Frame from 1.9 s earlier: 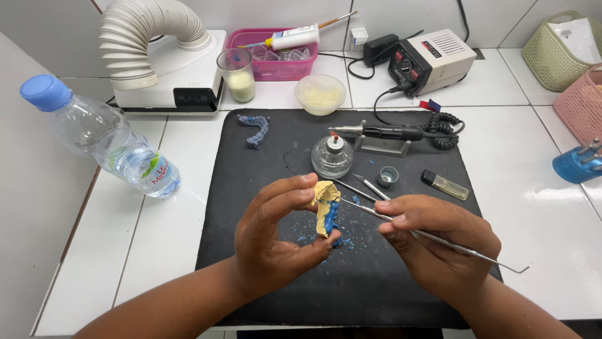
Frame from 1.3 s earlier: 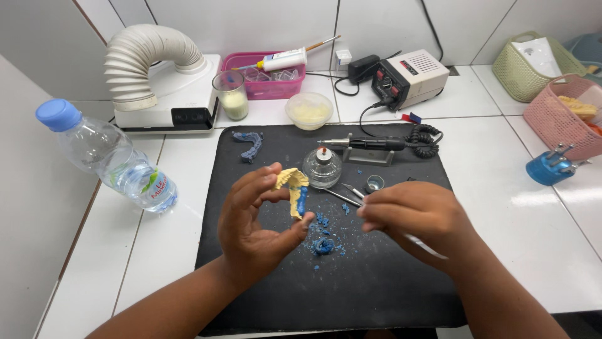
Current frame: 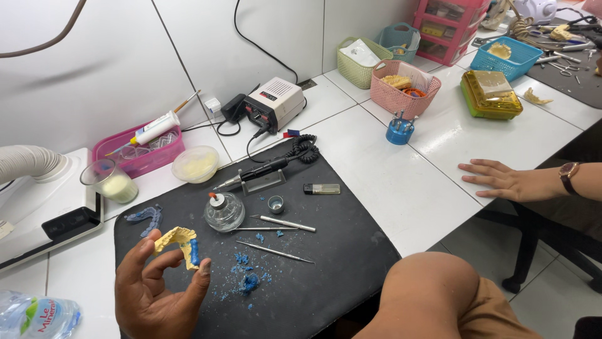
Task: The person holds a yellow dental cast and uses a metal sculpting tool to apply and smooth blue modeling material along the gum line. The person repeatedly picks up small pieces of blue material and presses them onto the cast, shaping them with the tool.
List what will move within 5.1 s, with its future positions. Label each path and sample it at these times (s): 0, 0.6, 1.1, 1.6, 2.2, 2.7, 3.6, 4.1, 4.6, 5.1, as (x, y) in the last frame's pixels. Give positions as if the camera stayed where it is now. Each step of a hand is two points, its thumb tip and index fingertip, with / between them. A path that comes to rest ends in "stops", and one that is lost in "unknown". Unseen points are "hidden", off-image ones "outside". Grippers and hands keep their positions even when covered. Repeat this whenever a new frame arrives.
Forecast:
yellow dental cast with blue wax: (185, 243) (188, 242) (191, 241) (187, 240) (186, 241) (183, 241) (159, 244) (166, 247) stops
metal sculpting tool with hooked end: (275, 251) (275, 251) (275, 251) (275, 251) (265, 248) (284, 266) (247, 200) (239, 213) (240, 210) (238, 207)
left hand: (205, 267)/(148, 241) (206, 263)/(149, 239) (210, 262)/(154, 237) (205, 262)/(147, 237) (206, 262)/(152, 236) (203, 263)/(145, 238) (186, 262)/(124, 240) (192, 266)/(134, 241) stops

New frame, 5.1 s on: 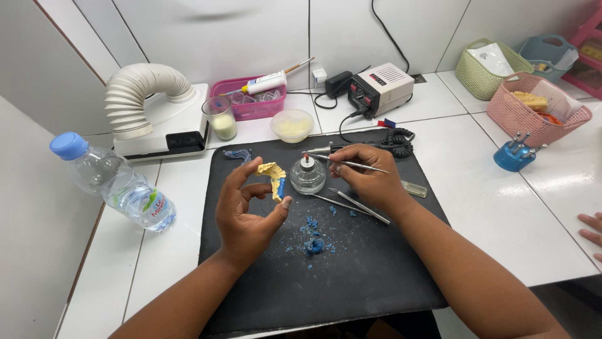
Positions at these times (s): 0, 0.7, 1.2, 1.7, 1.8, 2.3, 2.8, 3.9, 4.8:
yellow dental cast with blue wax: (276, 177) (285, 181) (285, 184) (286, 181) (285, 181) (286, 184) (287, 184) (291, 195) (290, 194)
metal sculpting tool with hooked end: (350, 164) (426, 207) (416, 221) (425, 219) (431, 220) (470, 250) (432, 227) (431, 196) (350, 164)
left hand: (288, 202)/(257, 163) (294, 205)/(266, 164) (294, 205)/(268, 165) (295, 204)/(269, 164) (295, 204)/(269, 164) (294, 208)/(271, 166) (295, 209)/(271, 167) (300, 220)/(274, 180) (300, 216)/(276, 171)
right hand: (335, 167)/(332, 160) (415, 209)/(423, 200) (404, 219)/(418, 212) (411, 220)/(426, 209) (417, 220)/(431, 207) (461, 253)/(483, 243) (423, 224)/(437, 218) (418, 194)/(425, 185) (334, 168)/(334, 164)

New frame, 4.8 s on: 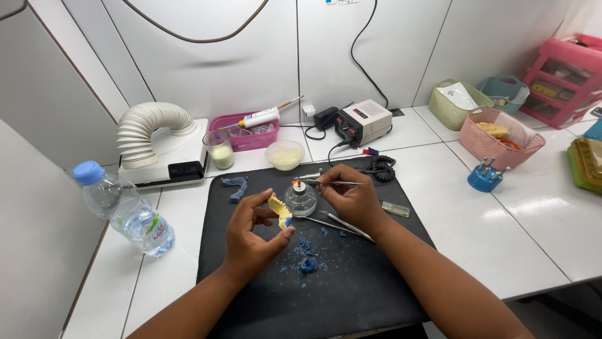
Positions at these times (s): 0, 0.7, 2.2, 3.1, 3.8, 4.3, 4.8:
metal sculpting tool with hooked end: (334, 183) (335, 182) (360, 167) (344, 223) (344, 222) (354, 211) (339, 169)
left hand: (292, 231)/(270, 191) (293, 231)/(272, 191) (292, 229)/(271, 191) (297, 231)/(273, 192) (299, 236)/(269, 204) (290, 225)/(262, 194) (287, 223)/(261, 190)
right hand: (321, 189)/(321, 185) (323, 187)/(324, 186) (348, 170)/(352, 168) (324, 232)/(329, 231) (326, 230)/(331, 228) (336, 215)/(341, 213) (322, 168)/(326, 166)

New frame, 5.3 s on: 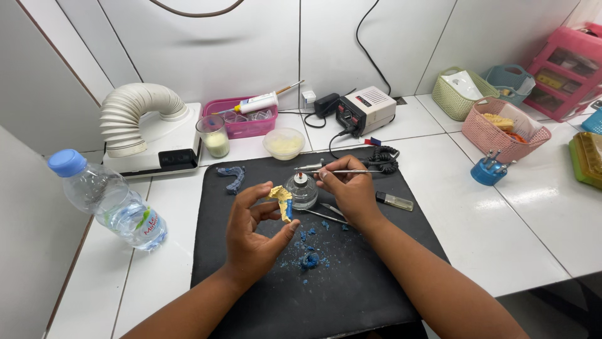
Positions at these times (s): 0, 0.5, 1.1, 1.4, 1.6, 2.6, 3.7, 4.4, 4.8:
yellow dental cast with blue wax: (284, 201) (286, 201) (287, 200) (282, 195) (278, 199) (288, 240) stops
metal sculpting tool with hooked end: (340, 171) (340, 171) (340, 171) (346, 171) (358, 181) (377, 233) (375, 241) stops
left hand: (296, 224)/(269, 189) (298, 225)/(272, 189) (297, 226)/(271, 189) (291, 221)/(264, 184) (291, 227)/(257, 195) (284, 265)/(277, 213) (288, 265)/(282, 219) stops
right hand: (324, 171)/(328, 169) (320, 172)/(323, 170) (321, 173)/(325, 170) (327, 169)/(329, 168) (344, 181)/(349, 175) (343, 239)/(354, 231) (334, 246)/(343, 242) stops

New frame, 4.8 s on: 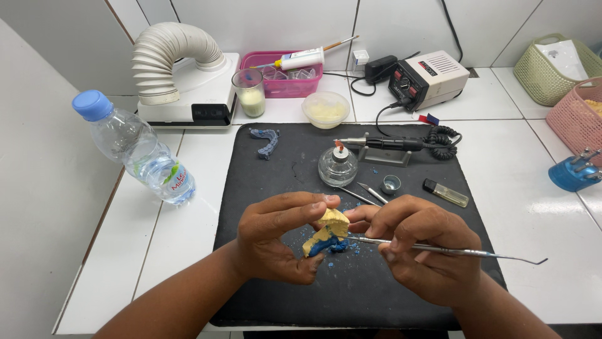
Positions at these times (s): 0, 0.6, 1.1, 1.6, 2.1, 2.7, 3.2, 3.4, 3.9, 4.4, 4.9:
yellow dental cast with blue wax: (327, 232) (322, 206) (323, 193) (322, 190) (321, 186) (322, 188) (324, 190) (322, 190) (322, 189) (326, 188) (327, 184)
metal sculpting tool with hooked end: (440, 250) (416, 161) (388, 156) (397, 156) (378, 179) (377, 178) (377, 178) (385, 173) (400, 156) (392, 152) (398, 153)
left hand: (324, 255)/(325, 206) (326, 238)/(309, 177) (332, 228)/(306, 170) (331, 225)/(301, 168) (330, 221)/(301, 164) (330, 224)/(304, 167) (332, 225)/(306, 169) (331, 225)/(305, 168) (331, 224)/(305, 166) (336, 222)/(311, 167) (335, 215)/(310, 165)
right hand: (385, 244)/(396, 243) (390, 157)/(400, 149) (364, 154)/(369, 153) (369, 153)/(376, 153) (361, 196)/(366, 193) (359, 194)/(364, 192) (360, 195)/(365, 192) (363, 189)/(371, 186) (372, 158)/(379, 156) (370, 148)/(376, 147) (378, 148)/(384, 146)

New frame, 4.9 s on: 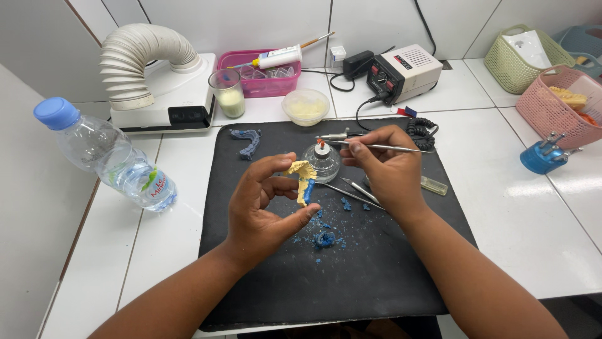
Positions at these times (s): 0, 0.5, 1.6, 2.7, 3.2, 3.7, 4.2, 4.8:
yellow dental cast with blue wax: (306, 180) (315, 208) (317, 220) (317, 221) (318, 221) (296, 175) stops
metal sculpting tool with hooked end: (375, 146) (405, 196) (420, 201) (417, 204) (415, 206) (386, 139) (367, 144) (374, 141)
left hand: (316, 211)/(288, 162) (315, 239)/(307, 179) (315, 243)/(313, 192) (316, 245)/(314, 196) (318, 246)/(314, 196) (301, 205)/(272, 146) (307, 207)/(279, 149) (308, 205)/(280, 148)
right hand: (355, 142)/(362, 140) (378, 200)/(389, 177) (379, 210)/(391, 191) (379, 213)/(389, 195) (376, 214)/(386, 194) (367, 134)/(374, 130) (346, 142)/(350, 139) (351, 141)/(355, 136)

